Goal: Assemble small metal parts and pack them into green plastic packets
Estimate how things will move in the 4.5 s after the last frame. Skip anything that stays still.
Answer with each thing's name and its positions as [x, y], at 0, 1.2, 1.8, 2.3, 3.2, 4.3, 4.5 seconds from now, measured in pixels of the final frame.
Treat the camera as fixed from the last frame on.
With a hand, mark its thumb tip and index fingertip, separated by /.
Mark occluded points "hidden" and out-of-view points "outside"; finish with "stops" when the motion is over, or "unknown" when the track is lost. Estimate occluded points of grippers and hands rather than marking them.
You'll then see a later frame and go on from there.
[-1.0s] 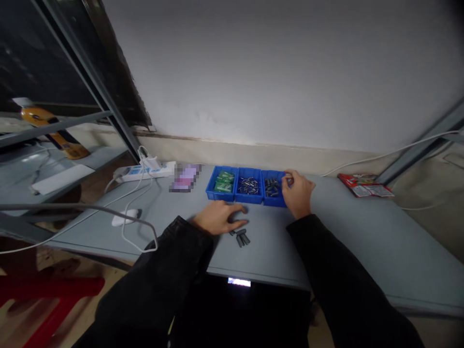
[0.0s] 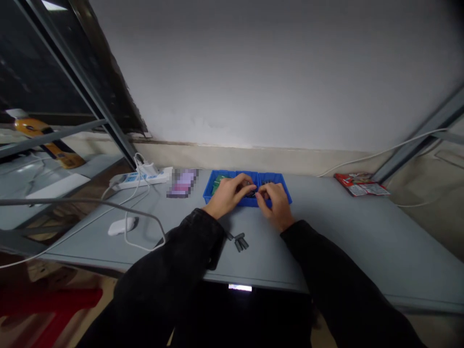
small dark metal part: [254, 190] [250, 194] [253, 197] [253, 197] [255, 200] [277, 180] [283, 182]
left hand: [254, 190]/[251, 189] [250, 195]/[247, 197] [252, 198]/[249, 196] [251, 199]/[248, 196] [252, 200]/[248, 199] [246, 198]/[245, 200] [241, 216]/[238, 215]
right hand: [257, 195]/[257, 198] [252, 195]/[251, 195] [263, 189]/[257, 196] [266, 186]/[259, 195] [272, 186]/[263, 192] [276, 182]/[274, 180] [285, 183]/[282, 182]

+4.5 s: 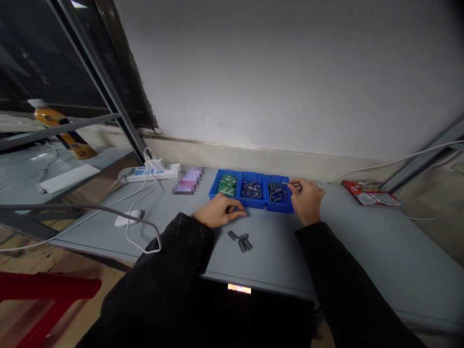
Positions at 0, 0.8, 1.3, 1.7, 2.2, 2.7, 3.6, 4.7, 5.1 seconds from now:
small dark metal part: [233, 235] [233, 227] [255, 191] [256, 192] [255, 192] [256, 196] [255, 194] [254, 196] [271, 186]
left hand: [246, 216]/[243, 215] [235, 233]/[237, 228] [251, 195]/[252, 192] [253, 195]/[254, 191] [253, 194]/[254, 191] [255, 198]/[254, 195] stops
right hand: [292, 186]/[289, 184] [285, 186]/[285, 177] [257, 196]/[255, 194] [257, 193]/[260, 202] [259, 195]/[255, 193] [259, 194]/[256, 198] [256, 197]/[255, 193] [255, 198]/[254, 196] [275, 184]/[271, 186]

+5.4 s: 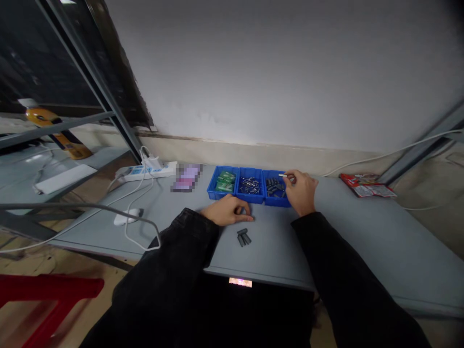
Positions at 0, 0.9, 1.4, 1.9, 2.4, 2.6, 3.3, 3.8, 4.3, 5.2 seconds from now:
small dark metal part: [242, 232] [241, 213] [242, 208] [240, 209] [239, 207] [239, 206] [239, 206] [239, 205] [247, 199] [249, 201]
left hand: [254, 220]/[249, 218] [250, 224]/[246, 218] [246, 215]/[247, 214] [247, 216]/[244, 214] [243, 211]/[246, 209] [243, 211]/[248, 209] [242, 210]/[247, 211] [245, 207]/[247, 210] [250, 200]/[243, 201] [250, 201]/[246, 205]
right hand: [287, 177]/[286, 176] [271, 183]/[268, 184] [269, 185]/[266, 186] [267, 187]/[263, 188] [276, 186]/[272, 185] [274, 187]/[270, 186] [271, 187]/[266, 188] [269, 191]/[264, 191] [248, 209]/[252, 203] [251, 203]/[250, 203]

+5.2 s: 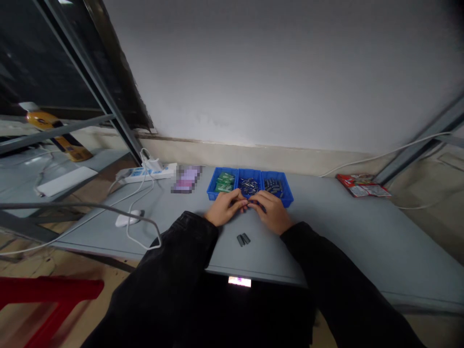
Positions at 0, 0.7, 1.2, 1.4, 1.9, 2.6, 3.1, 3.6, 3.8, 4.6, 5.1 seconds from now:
small dark metal part: [247, 202] [248, 201] [248, 201] [248, 200] [248, 202] [248, 202] [248, 201] [248, 198] [252, 190] stops
left hand: [249, 202]/[244, 206] [251, 205]/[248, 202] [249, 204]/[248, 202] [249, 204]/[247, 203] [252, 206]/[247, 207] [252, 208]/[247, 209] [251, 206]/[248, 207] [250, 201]/[246, 205] [251, 191]/[251, 192] [252, 195]/[251, 192] [252, 195]/[251, 194]
right hand: [250, 203]/[249, 204] [252, 199]/[251, 201] [252, 198]/[252, 203] [252, 199]/[251, 203] [252, 200]/[252, 204] [250, 201]/[251, 205] [250, 201]/[250, 203] [252, 198]/[250, 199] [252, 191]/[252, 193] stops

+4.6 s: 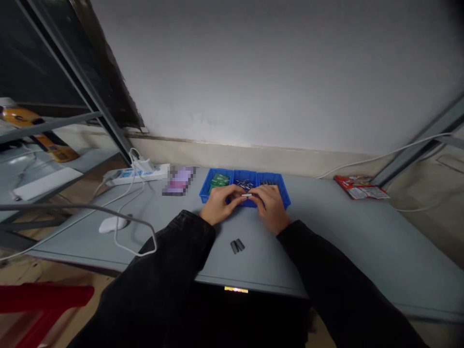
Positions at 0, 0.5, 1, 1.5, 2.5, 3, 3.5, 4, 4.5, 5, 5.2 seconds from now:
small dark metal part: [246, 195] [246, 196] [247, 195] [247, 195] [258, 189] hidden hidden hidden hidden hidden hidden
small dark metal part: [240, 245] [240, 245] [240, 245] [240, 245] [242, 227] [246, 199] stops
left hand: [246, 198]/[245, 195] [246, 199]/[245, 197] [247, 199]/[246, 197] [246, 198]/[244, 197] [248, 237]/[247, 231] [248, 206]/[248, 204] [245, 200]/[245, 198] stops
right hand: [249, 195]/[248, 196] [249, 196]/[247, 196] [249, 196]/[247, 198] [250, 194]/[248, 195] [258, 190]/[254, 192] [248, 201]/[249, 207] [250, 199]/[247, 197] stops

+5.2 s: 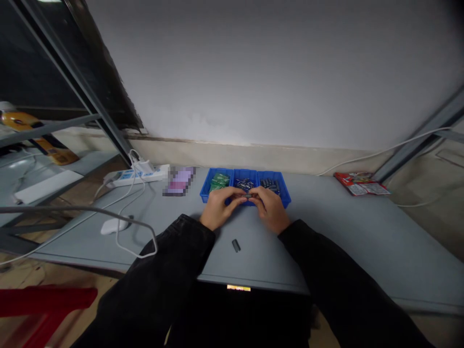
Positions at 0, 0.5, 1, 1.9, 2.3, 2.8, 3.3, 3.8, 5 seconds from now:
small dark metal part: [248, 195] [248, 195] [248, 196] [249, 193] [279, 178] hidden hidden hidden hidden
small dark metal part: [236, 246] [236, 246] [236, 246] [236, 246] [236, 246] [245, 227] [246, 202] [247, 198] [246, 198]
left hand: [246, 200]/[246, 195] [246, 200]/[246, 195] [246, 199]/[246, 195] [246, 198]/[245, 195] [242, 254]/[248, 236] [249, 239]/[248, 230] [250, 210]/[247, 206] [245, 200]/[245, 196] [245, 201]/[245, 198]
right hand: [250, 197]/[248, 198] [251, 197]/[248, 197] [250, 197]/[248, 197] [253, 193]/[251, 195] [279, 180]/[276, 175] [264, 187]/[260, 183] [247, 205]/[250, 209] [250, 200]/[247, 198] [249, 202]/[246, 195]

